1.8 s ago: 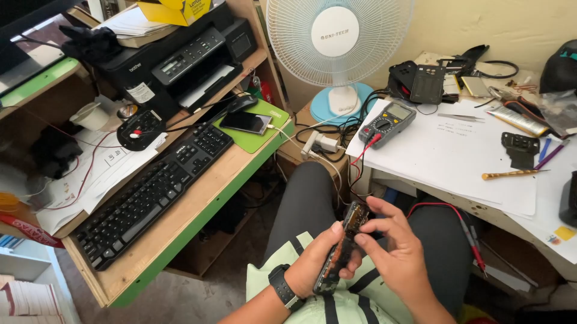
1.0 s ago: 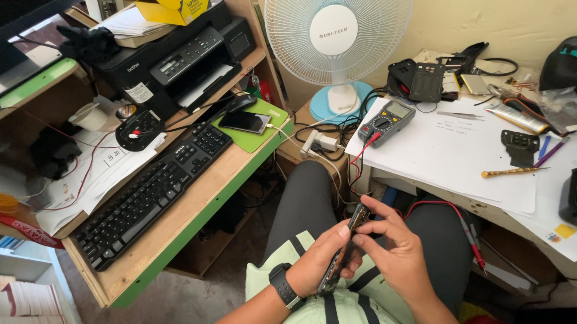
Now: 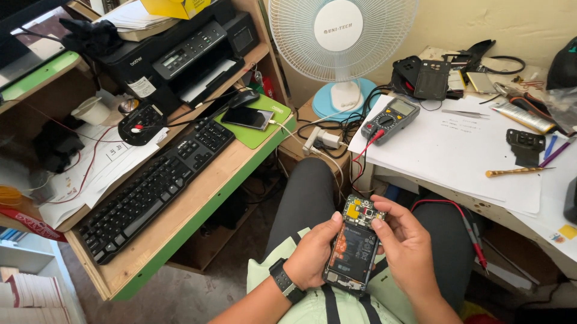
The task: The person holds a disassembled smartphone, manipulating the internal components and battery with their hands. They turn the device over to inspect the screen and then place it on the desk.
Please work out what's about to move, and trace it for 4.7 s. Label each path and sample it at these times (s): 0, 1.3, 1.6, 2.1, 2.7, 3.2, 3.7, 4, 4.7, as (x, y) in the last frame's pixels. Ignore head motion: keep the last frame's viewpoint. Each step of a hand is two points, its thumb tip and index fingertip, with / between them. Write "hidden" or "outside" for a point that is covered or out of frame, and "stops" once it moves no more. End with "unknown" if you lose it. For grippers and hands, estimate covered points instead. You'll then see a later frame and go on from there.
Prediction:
left hand: (339, 212)/(365, 226) (346, 227)/(348, 236) (346, 229)/(350, 235) (348, 225)/(339, 239) (355, 238)/(360, 242) (359, 238)/(358, 247) (356, 234)/(348, 250) stops
right hand: (376, 222)/(375, 208) (375, 228)/(371, 216) (374, 228)/(370, 216) (373, 229)/(369, 217) (370, 229)/(366, 218) (367, 229)/(372, 220) (367, 230)/(374, 222) (367, 232)/(375, 223) (368, 236)/(372, 227)

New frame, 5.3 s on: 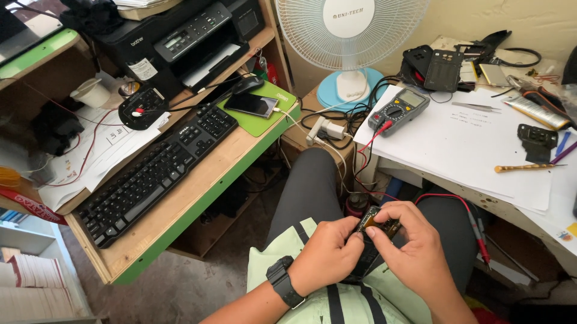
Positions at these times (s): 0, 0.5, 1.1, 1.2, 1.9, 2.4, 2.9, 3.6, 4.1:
left hand: (359, 232)/(348, 247) (355, 232)/(364, 239) (361, 233)/(360, 243) (361, 234)/(353, 246) stops

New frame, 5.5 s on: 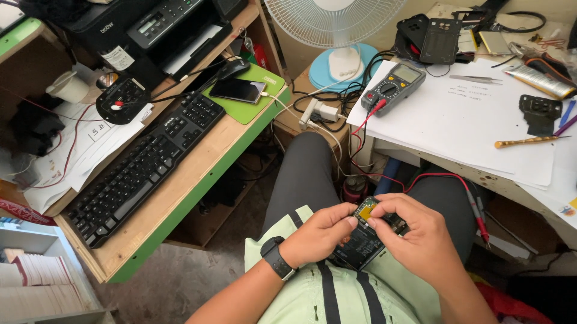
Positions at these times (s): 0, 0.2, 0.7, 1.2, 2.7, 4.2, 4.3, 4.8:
disassembled black smartphone: (365, 234) (364, 234) (363, 232) (363, 232) (362, 233) (362, 229) (358, 225) (354, 224)
left hand: (356, 219)/(365, 226) (355, 218)/(356, 230) (356, 218)/(359, 227) (359, 219)/(354, 231) (357, 219)/(344, 232) (353, 210)/(354, 224) (347, 204)/(353, 216) (350, 205)/(353, 211)
right hand: (375, 220)/(376, 220) (372, 219)/(370, 215) (371, 218)/(369, 217) (373, 218)/(373, 219) (370, 218)/(375, 220) (386, 205)/(380, 191) (384, 206)/(379, 191) (371, 211)/(373, 191)

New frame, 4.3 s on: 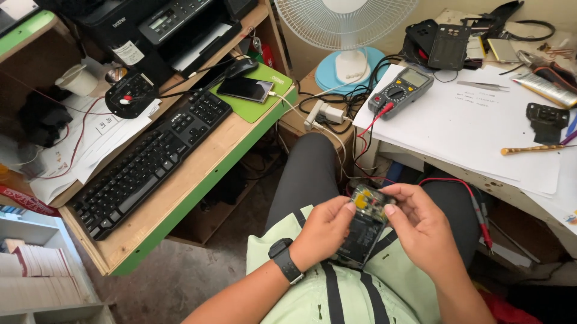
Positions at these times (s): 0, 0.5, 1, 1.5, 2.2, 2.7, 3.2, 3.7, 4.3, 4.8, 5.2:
left hand: (351, 205)/(357, 218) (354, 207)/(357, 213) (361, 215)/(360, 211) (360, 213)/(358, 213) (360, 216)/(357, 217) (360, 223)/(360, 214) stops
right hand: (389, 208)/(384, 194) (375, 213)/(378, 193) (373, 213)/(378, 194) (372, 215)/(379, 195) (370, 218)/(377, 198) (373, 216)/(378, 196) (372, 218)/(377, 198) (372, 219)/(376, 197) (372, 220)/(375, 199) stops

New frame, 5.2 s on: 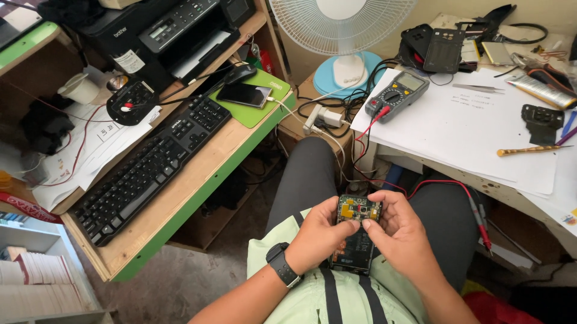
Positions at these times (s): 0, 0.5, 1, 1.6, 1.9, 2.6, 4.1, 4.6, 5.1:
disassembled black smartphone: (354, 234) (354, 235) (355, 235) (357, 237) (354, 234) (347, 216) (429, 173) (421, 176) (416, 176)
left hand: (356, 222)/(356, 216) (358, 220)/(359, 216) (358, 220)/(361, 214) (365, 227)/(367, 219) (361, 222)/(362, 213) (346, 194)/(345, 191) (444, 154)/(443, 147) (433, 156)/(441, 146) (425, 159)/(433, 143)
right hand: (367, 222)/(369, 201) (368, 223)/(370, 202) (368, 222)/(370, 202) (380, 214)/(373, 204) (379, 207)/(381, 188) (434, 312)/(420, 306) (457, 178)/(456, 155) (448, 177)/(443, 155) (444, 177)/(434, 153)

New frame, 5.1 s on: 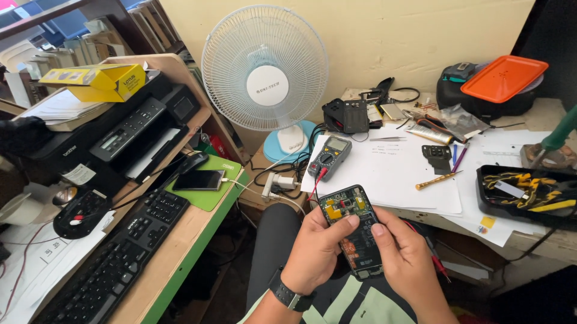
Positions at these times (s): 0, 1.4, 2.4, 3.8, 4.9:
disassembled black smartphone: (355, 231) (352, 233) (355, 232) (350, 235) (348, 245)
left hand: (355, 217)/(359, 201) (355, 222)/(355, 216) (347, 221)/(354, 214) (351, 221)/(353, 210) (357, 231)/(348, 237)
right hand: (376, 227)/(364, 207) (372, 230)/(364, 211) (375, 226)/(363, 209) (370, 230)/(360, 213) (371, 235)/(368, 234)

